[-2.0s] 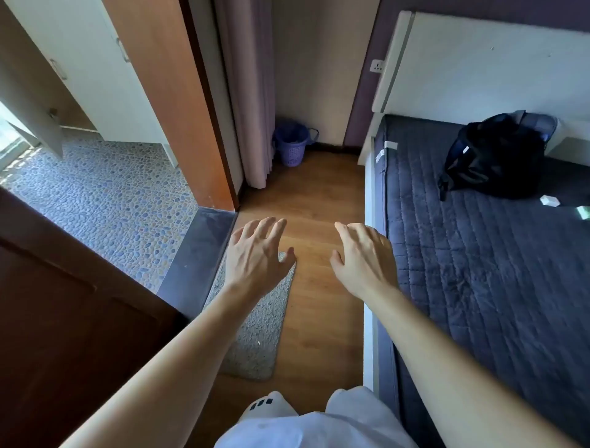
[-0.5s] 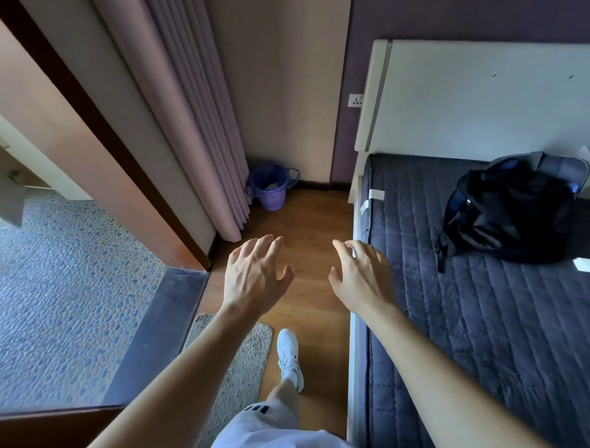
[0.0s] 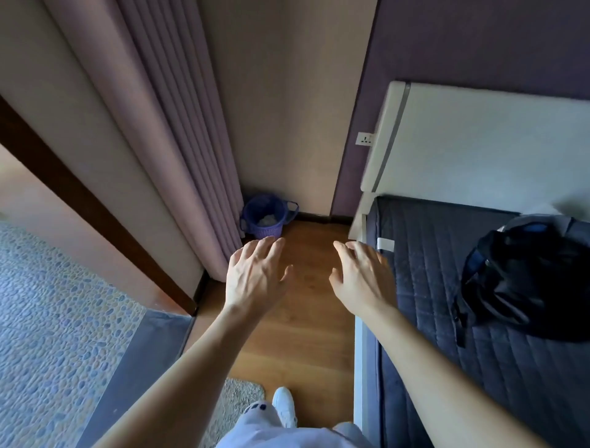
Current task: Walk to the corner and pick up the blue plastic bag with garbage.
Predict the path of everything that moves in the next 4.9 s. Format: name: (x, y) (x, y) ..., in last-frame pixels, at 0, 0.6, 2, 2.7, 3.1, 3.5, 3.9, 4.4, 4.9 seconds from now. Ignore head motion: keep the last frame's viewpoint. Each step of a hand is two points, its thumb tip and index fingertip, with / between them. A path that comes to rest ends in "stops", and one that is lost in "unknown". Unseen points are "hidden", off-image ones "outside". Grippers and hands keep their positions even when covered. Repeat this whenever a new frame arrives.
left hand: (289, 270)/(278, 242) (299, 200)/(290, 187) (265, 138)/(252, 136) (253, 166)/(240, 161) (261, 185)/(252, 184) (268, 211)/(261, 208) (272, 223)/(265, 220) stops
right hand: (338, 275)/(338, 251) (337, 208)/(338, 190) (296, 138)/(292, 126) (292, 153)/(287, 143) (294, 177)/(291, 167) (295, 198)/(293, 190) (292, 205)/(293, 198) (284, 196)/(287, 202) (276, 186)/(275, 188)

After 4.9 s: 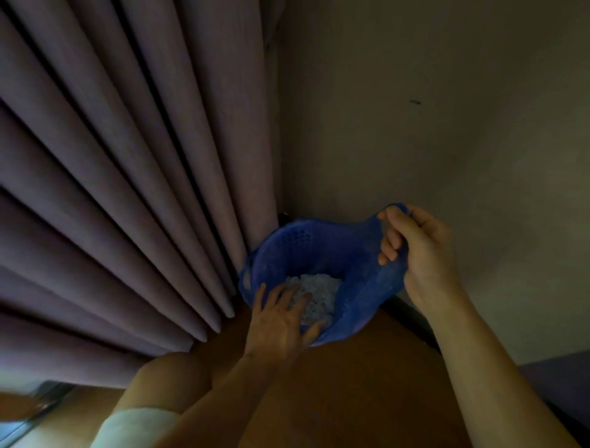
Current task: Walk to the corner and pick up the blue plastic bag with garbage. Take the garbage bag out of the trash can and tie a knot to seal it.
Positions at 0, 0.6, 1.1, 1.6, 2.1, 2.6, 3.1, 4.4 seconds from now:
blue plastic garbage bag: (323, 275) (321, 282) (318, 284) (307, 287) (323, 292) (321, 285) (310, 287) (329, 301)
left hand: (322, 321)/(309, 301) (248, 270)/(255, 287) (255, 242)/(260, 255) (292, 224)/(293, 229) (322, 273)/(331, 256) (263, 224)/(271, 240) (286, 231)/(290, 247) (336, 289)/(338, 271)
right hand: (388, 211)/(380, 222) (388, 241)/(376, 256) (384, 221)/(373, 213) (291, 279)/(308, 208) (321, 240)/(328, 258) (477, 292)/(454, 245) (318, 293)/(319, 271) (326, 284)/(319, 273)

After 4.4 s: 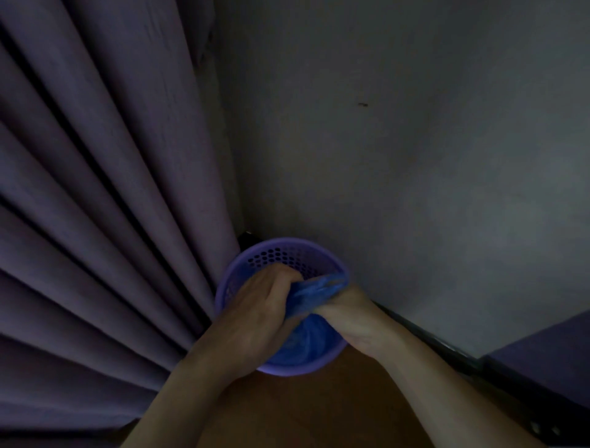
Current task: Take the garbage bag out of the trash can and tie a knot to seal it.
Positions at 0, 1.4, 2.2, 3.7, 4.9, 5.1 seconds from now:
blue plastic garbage bag: (304, 323) (299, 320) (292, 334) (288, 330) (294, 328) (294, 330)
left hand: (310, 310)/(308, 289) (291, 299)/(297, 292) (295, 309)/(305, 293) (293, 296)/(305, 299) (297, 299)/(303, 288) (290, 301)/(305, 285)
right hand: (298, 305)/(289, 294) (354, 235)/(351, 231) (293, 298)/(302, 301) (309, 287)/(302, 287) (295, 306)/(299, 292) (300, 298)/(305, 300)

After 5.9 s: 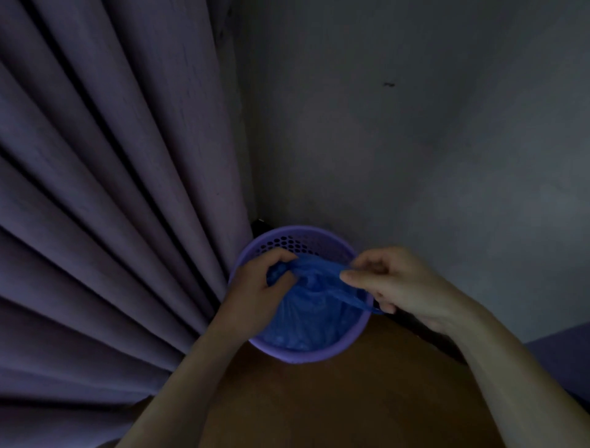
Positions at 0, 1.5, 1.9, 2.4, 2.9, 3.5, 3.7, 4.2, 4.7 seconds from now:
blue plastic garbage bag: (309, 307) (305, 288) (305, 299) (305, 302) (314, 199) hidden hidden hidden hidden
left hand: (295, 270)/(304, 265) (207, 235)/(200, 258) (196, 254)/(188, 274) (267, 238)/(274, 263) (267, 138)/(280, 139) unknown
right hand: (337, 276)/(345, 285) (413, 227)/(418, 243) (440, 257)/(448, 268) (331, 235)/(330, 254) (349, 53)/(335, 107) unknown

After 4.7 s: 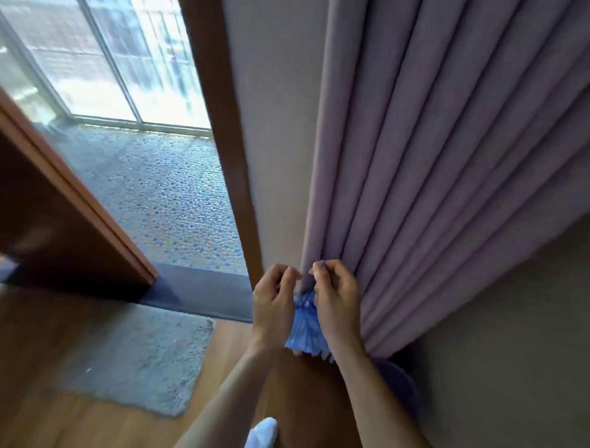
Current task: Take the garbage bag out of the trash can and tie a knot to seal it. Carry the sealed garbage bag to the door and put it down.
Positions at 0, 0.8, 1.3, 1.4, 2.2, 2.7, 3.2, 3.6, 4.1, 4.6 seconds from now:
blue plastic garbage bag: (305, 326) outside outside outside outside outside outside outside outside outside
left hand: (293, 271)/(300, 285) outside outside outside outside outside outside outside outside outside
right hand: (316, 266)/(311, 276) outside outside outside outside outside outside outside outside outside

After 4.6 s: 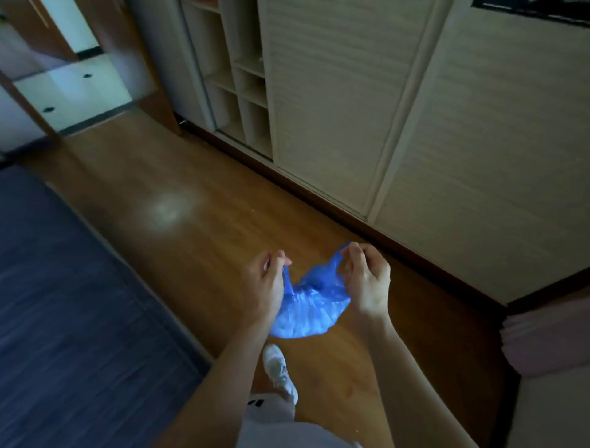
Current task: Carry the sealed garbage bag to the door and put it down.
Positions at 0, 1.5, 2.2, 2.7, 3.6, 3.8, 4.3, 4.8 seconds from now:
blue plastic garbage bag: (309, 305) (140, 124) (102, 107) (30, 74) (8, 51) outside outside outside
left hand: (279, 255)/(292, 265) (106, 116)/(114, 115) (64, 94)/(72, 94) (9, 78)/(18, 83) outside outside outside outside
right hand: (353, 246)/(342, 259) (129, 89)/(129, 94) (91, 78)/(91, 81) (43, 63)/(41, 63) (10, 38)/(9, 38) (7, 36)/(6, 37) outside outside

